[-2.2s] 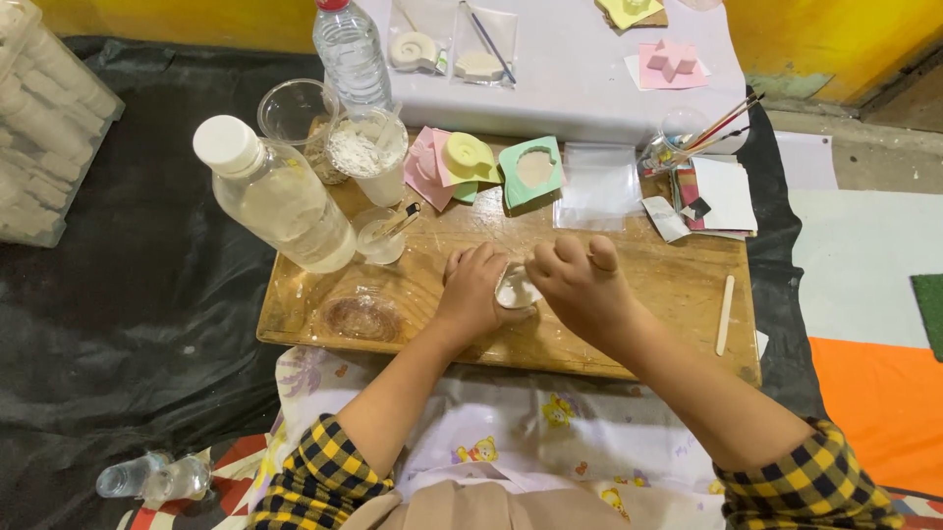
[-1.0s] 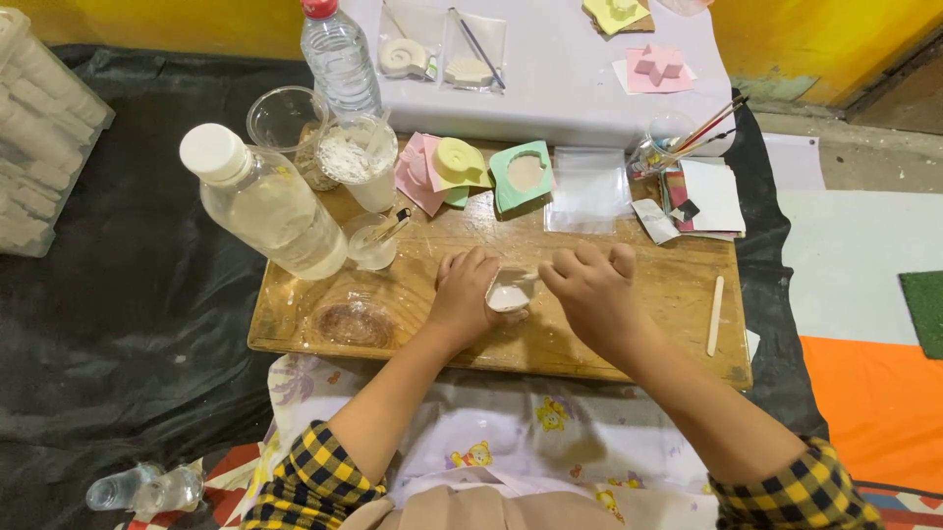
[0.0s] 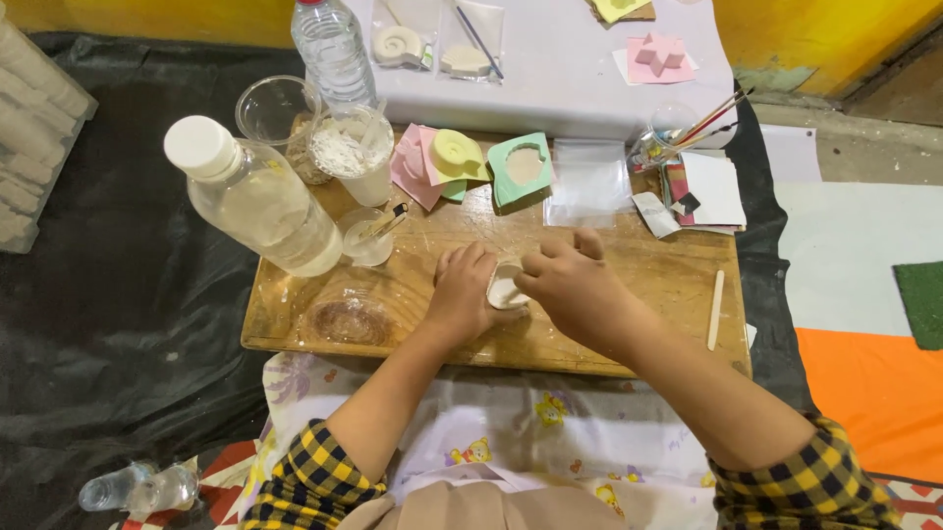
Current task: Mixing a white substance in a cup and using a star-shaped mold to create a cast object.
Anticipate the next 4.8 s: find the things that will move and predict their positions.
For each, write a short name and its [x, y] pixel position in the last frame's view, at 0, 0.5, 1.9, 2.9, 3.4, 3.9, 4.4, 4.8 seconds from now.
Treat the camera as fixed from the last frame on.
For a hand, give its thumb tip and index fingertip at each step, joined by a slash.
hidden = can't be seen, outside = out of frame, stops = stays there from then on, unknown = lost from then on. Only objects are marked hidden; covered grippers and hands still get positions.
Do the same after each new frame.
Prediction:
stirring stick with dark end: [514, 296] [533, 295] [521, 303] [526, 293] [526, 294] [525, 295] [525, 297] [532, 284]
right hand: [549, 283]/[539, 292] [579, 288]/[564, 296] [555, 293]/[548, 305] [580, 265]/[568, 284] [549, 267]/[539, 287] [536, 259]/[524, 279] [565, 275]/[551, 296] [577, 264]/[564, 281]

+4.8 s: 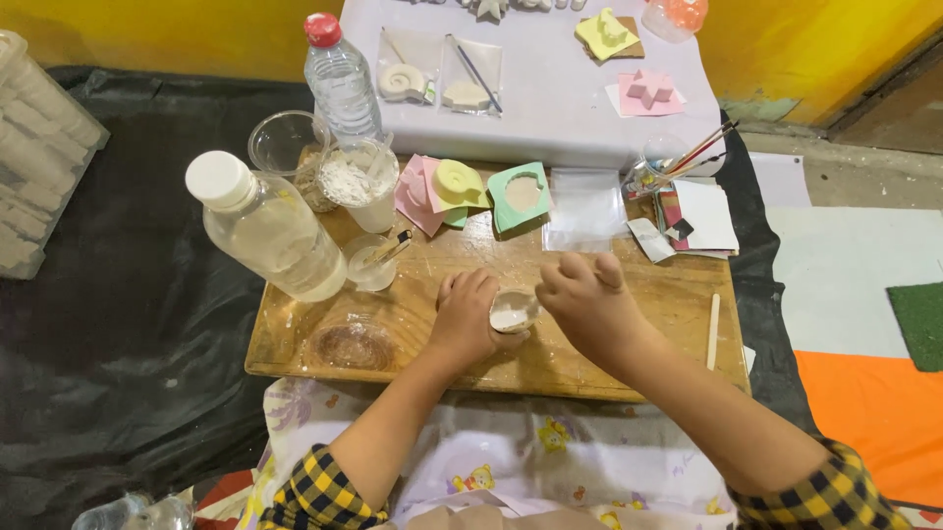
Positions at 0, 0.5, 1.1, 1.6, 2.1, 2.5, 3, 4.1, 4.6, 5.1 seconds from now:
stirring stick with dark end: [532, 308] [512, 297] [512, 310] [523, 311] [530, 315] [508, 294] [510, 314] [520, 296] [523, 285] [525, 274]
yellow silicone mold with pink backing: [457, 181] [457, 181] [457, 181] [457, 181] [457, 181] [457, 181] [457, 181] [457, 181] [459, 169] [480, 130]
left hand: [530, 338]/[496, 301] [528, 339]/[497, 303] [531, 340]/[498, 301] [528, 343]/[496, 301] [529, 341]/[495, 301] [530, 343]/[494, 302] [528, 343]/[493, 302] [529, 343]/[494, 301] [504, 335]/[493, 298] [520, 340]/[493, 300]
right hand: [576, 288]/[563, 304] [565, 285]/[551, 301] [556, 293]/[540, 311] [564, 312]/[553, 325] [576, 301]/[565, 313] [557, 289]/[545, 303] [545, 303]/[540, 318] [516, 268]/[517, 243] [450, 223]/[436, 191] [509, 122]/[515, 110]

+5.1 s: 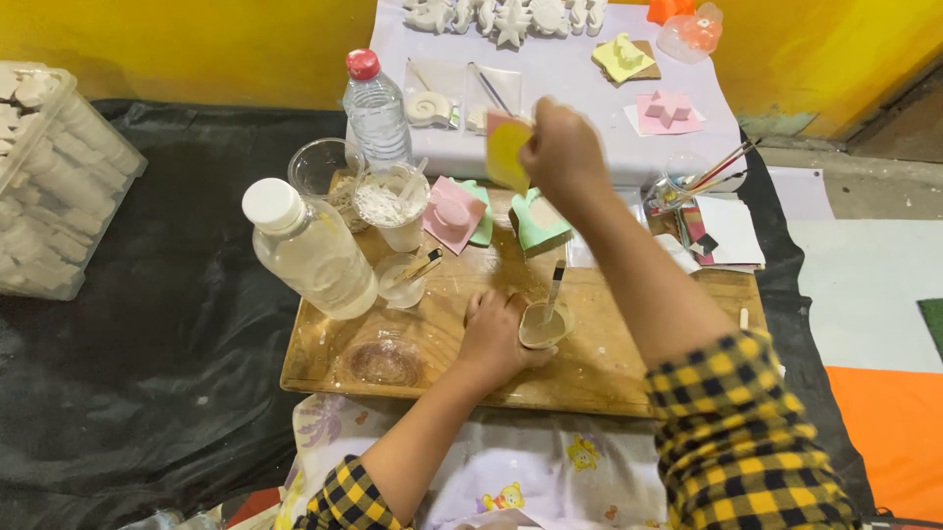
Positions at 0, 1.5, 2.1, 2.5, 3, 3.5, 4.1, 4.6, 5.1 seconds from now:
small plastic mixing cup: [544, 324] [535, 326] [536, 327] [541, 324] [540, 328] [540, 327] [541, 326] [541, 323] [577, 305]
stirring stick with dark end: [554, 290] [540, 332] [545, 331] [555, 337] [559, 333] [554, 335] [556, 335] [558, 312] [588, 290]
yellow silicone mold with pink backing: [508, 152] [614, 327] stops
left hand: [551, 356]/[523, 317] [557, 353]/[529, 312] [556, 353]/[529, 314] [555, 356]/[528, 316] [559, 354]/[531, 313] [556, 355]/[530, 317] [557, 354]/[531, 317] [560, 352]/[547, 306] [587, 341]/[572, 292]
right hand: [536, 144]/[542, 133] [571, 317]/[558, 320] [576, 316]/[562, 324] [587, 325]/[581, 326] [594, 317]/[583, 318] [593, 314]/[580, 316] [596, 326]/[586, 330] [609, 302]/[597, 312] [635, 275]/[627, 288]

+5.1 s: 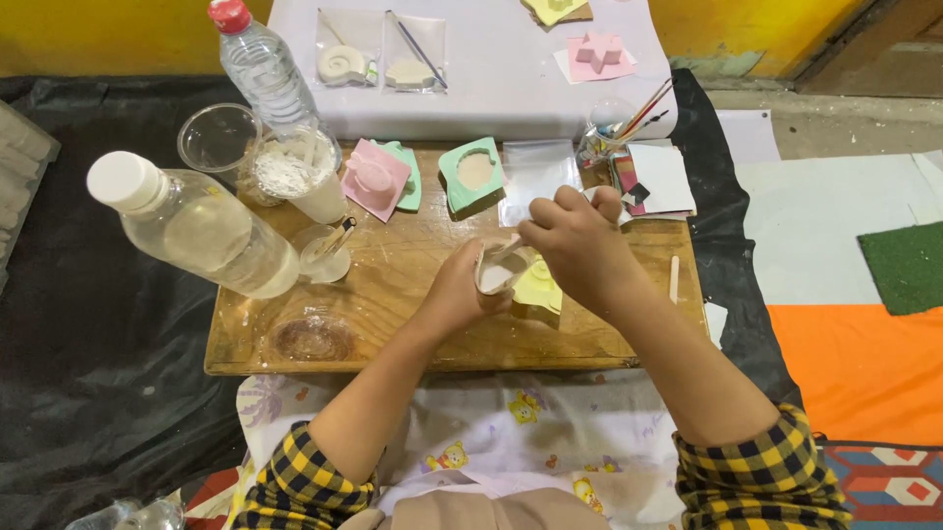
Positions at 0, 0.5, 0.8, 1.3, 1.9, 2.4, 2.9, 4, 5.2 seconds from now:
small plastic mixing cup: [501, 266] [514, 263] [510, 259] [514, 256] [519, 258] [517, 258] [518, 256] [520, 258] [528, 255]
stirring stick with dark end: [505, 250] [513, 247] [528, 261] [528, 250] [534, 254] [533, 256] [537, 254] [539, 247] [549, 250]
left hand: [510, 301]/[497, 253] [531, 302]/[515, 250] [536, 297]/[513, 248] [520, 295]/[502, 255] [515, 294]/[502, 257] [509, 293]/[495, 257] [507, 290]/[494, 258] stops
right hand: [554, 232]/[544, 245] [550, 237]/[546, 250] [557, 253]/[555, 267] [549, 242]/[552, 252] [550, 245]/[551, 254] [551, 249]/[553, 257] [553, 247]/[553, 258] [549, 255]/[554, 263] [559, 252]/[555, 261]

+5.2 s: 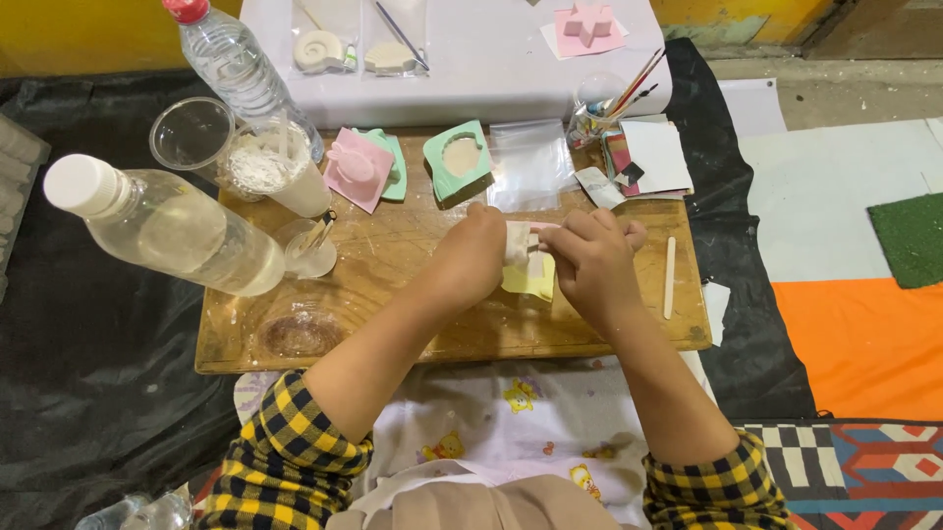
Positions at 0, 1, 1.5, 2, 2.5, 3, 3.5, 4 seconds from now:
small plastic mixing cup: [514, 241] [538, 242] [537, 243] [534, 246] [536, 246] [537, 244] [540, 247] [544, 238]
stirring stick with dark end: [535, 236] [556, 245] [559, 245] [552, 261] [553, 268] [556, 259] [560, 255] [567, 245]
left hand: [494, 273]/[482, 241] [507, 251]/[502, 236] [506, 259]/[511, 238] [504, 257]/[514, 230] [502, 259]/[511, 235] [506, 259]/[517, 233] [504, 261]/[506, 235] [513, 250]/[516, 228]
right hand: [545, 238]/[542, 247] [563, 244]/[560, 246] [566, 243]/[567, 245] [564, 254]/[561, 268] [574, 262]/[570, 278] [568, 258]/[569, 266] [569, 250]/[570, 260] [579, 245]/[578, 254]

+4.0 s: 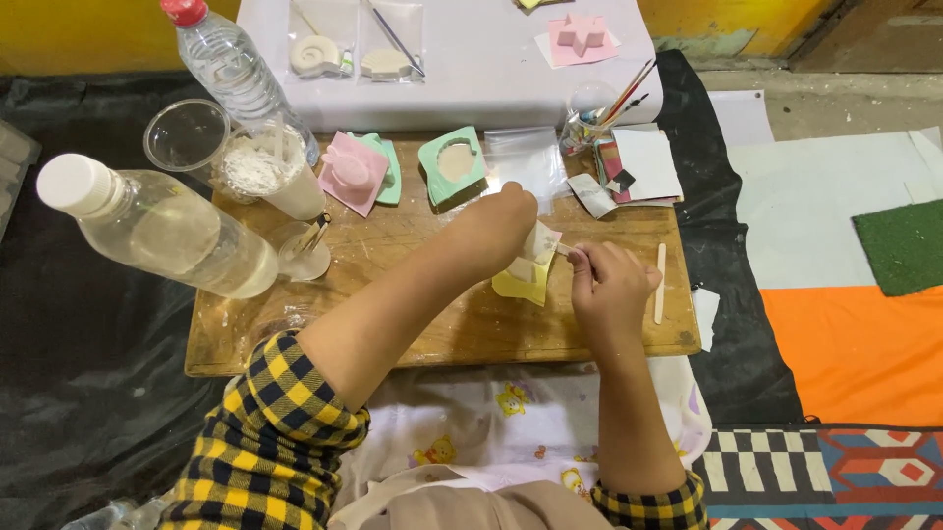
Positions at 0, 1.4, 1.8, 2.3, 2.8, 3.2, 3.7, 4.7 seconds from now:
stirring stick with dark end: [560, 249] [552, 262] [554, 266] [550, 263] [555, 250] [556, 249] [557, 251] [543, 266]
right hand: [572, 248]/[571, 258] [572, 266]/[563, 279] [580, 270]/[573, 281] [555, 261]/[553, 267] [563, 247]/[560, 252] [568, 250]/[569, 255] [568, 253]/[567, 259] [556, 269]/[554, 275]

